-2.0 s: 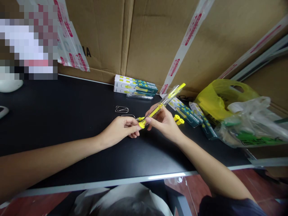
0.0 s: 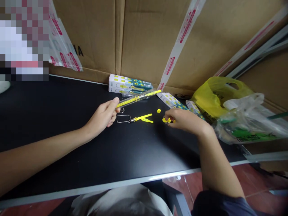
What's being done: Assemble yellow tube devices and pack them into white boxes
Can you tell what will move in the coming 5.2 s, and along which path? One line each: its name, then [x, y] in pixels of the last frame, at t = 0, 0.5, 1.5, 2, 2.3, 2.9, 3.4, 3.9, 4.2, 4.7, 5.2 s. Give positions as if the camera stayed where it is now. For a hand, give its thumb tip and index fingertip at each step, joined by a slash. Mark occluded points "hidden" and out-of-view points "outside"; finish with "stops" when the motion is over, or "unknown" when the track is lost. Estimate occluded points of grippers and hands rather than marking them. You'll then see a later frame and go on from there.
clear tube with yellow plunger: [134, 100] [133, 103] [134, 108] stops
yellow flanged sleeve cap: [173, 117] [173, 117] [173, 117] [173, 117] [173, 117] [173, 117] [173, 117] [173, 117] [173, 116] [167, 105] [163, 106]
left hand: [119, 99]/[118, 111] [116, 97]/[112, 110] [118, 100]/[113, 112] stops
right hand: [170, 123]/[167, 122] [164, 118]/[163, 118] [158, 111]/[160, 110] [159, 111]/[163, 108] [157, 110]/[159, 108] [161, 112]/[161, 102] [160, 112]/[159, 110] [170, 110]/[170, 108] [173, 117]/[171, 116] [167, 107]/[167, 101] [162, 107]/[163, 102]

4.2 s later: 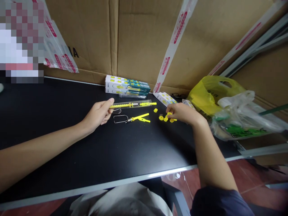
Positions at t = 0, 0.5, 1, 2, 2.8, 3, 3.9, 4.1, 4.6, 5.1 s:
yellow flanged sleeve cap: [169, 115] [161, 103] [157, 104] [155, 104] [152, 109] [153, 108] [154, 102] [153, 103] [156, 104] [154, 102]
left hand: [114, 99]/[110, 111] [114, 100]/[111, 111] [115, 100]/[111, 112] [115, 101]/[111, 112] [116, 102]/[112, 115] [116, 102]/[112, 114] [120, 103]/[121, 115] [120, 103]/[122, 113] [120, 102]/[120, 114] [117, 99]/[118, 111]
right hand: [170, 116]/[168, 115] [163, 105]/[163, 100] [158, 105]/[159, 101] [157, 102]/[158, 101] [152, 100]/[151, 107] [154, 99]/[151, 106] [156, 100]/[157, 103] [155, 101]/[157, 103] [169, 90]/[159, 97] [168, 121]/[167, 117]

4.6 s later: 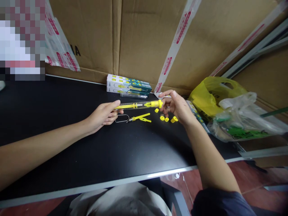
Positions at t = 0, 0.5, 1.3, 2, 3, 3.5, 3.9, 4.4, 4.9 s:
small yellow screw knob: [167, 119] [167, 119] [164, 104] [163, 106] stops
right hand: [171, 90]/[161, 97] [169, 121]/[168, 117] [163, 109]/[165, 104] [160, 110]/[163, 107] [161, 104]/[163, 112] [162, 112]/[166, 105] [160, 111]/[164, 107] [160, 108]/[163, 111] [161, 105]/[163, 111]

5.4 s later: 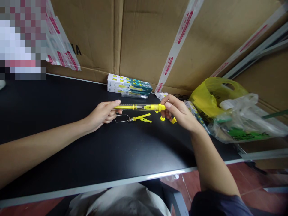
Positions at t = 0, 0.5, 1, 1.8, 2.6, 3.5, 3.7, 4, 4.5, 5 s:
left hand: [120, 100]/[120, 113] [120, 100]/[120, 113] [121, 101]/[120, 113] [121, 100]/[120, 113] [121, 101]/[119, 113] [121, 101]/[120, 114] [121, 100]/[119, 113] [121, 100]/[120, 113] [119, 100]/[120, 104] [118, 97]/[122, 99]
right hand: [164, 103]/[163, 108] [164, 102]/[163, 115] [162, 103]/[162, 115] [162, 103]/[162, 115] [162, 104]/[163, 110] [162, 103]/[162, 114] [163, 104]/[162, 111] [163, 103]/[162, 114] [155, 114]/[159, 105] [155, 112]/[161, 104]

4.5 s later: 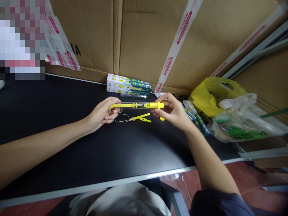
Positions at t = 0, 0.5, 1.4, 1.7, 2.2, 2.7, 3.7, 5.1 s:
left hand: [119, 100]/[120, 104] [118, 97]/[122, 99] [113, 101]/[112, 97] [114, 97]/[109, 98] [115, 97]/[109, 99] [114, 98]/[109, 99] [113, 97]/[108, 99] [114, 92]/[114, 102]

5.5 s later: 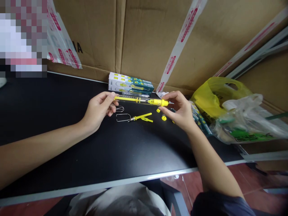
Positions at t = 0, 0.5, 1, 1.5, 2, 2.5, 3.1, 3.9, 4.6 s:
left hand: [117, 92]/[118, 98] [120, 98]/[120, 90] [119, 96]/[111, 92] [117, 95]/[112, 95] [118, 98]/[116, 94] [119, 95]/[116, 91] [117, 96]/[113, 91] [118, 97]/[114, 95] [118, 96]/[114, 95]
right hand: [159, 110]/[163, 101] [161, 106]/[166, 100] [161, 107]/[165, 100] [159, 108]/[163, 101] [158, 107]/[162, 101] [159, 108]/[163, 100] [159, 110]/[166, 98] [160, 107]/[169, 100] [160, 108]/[165, 100]

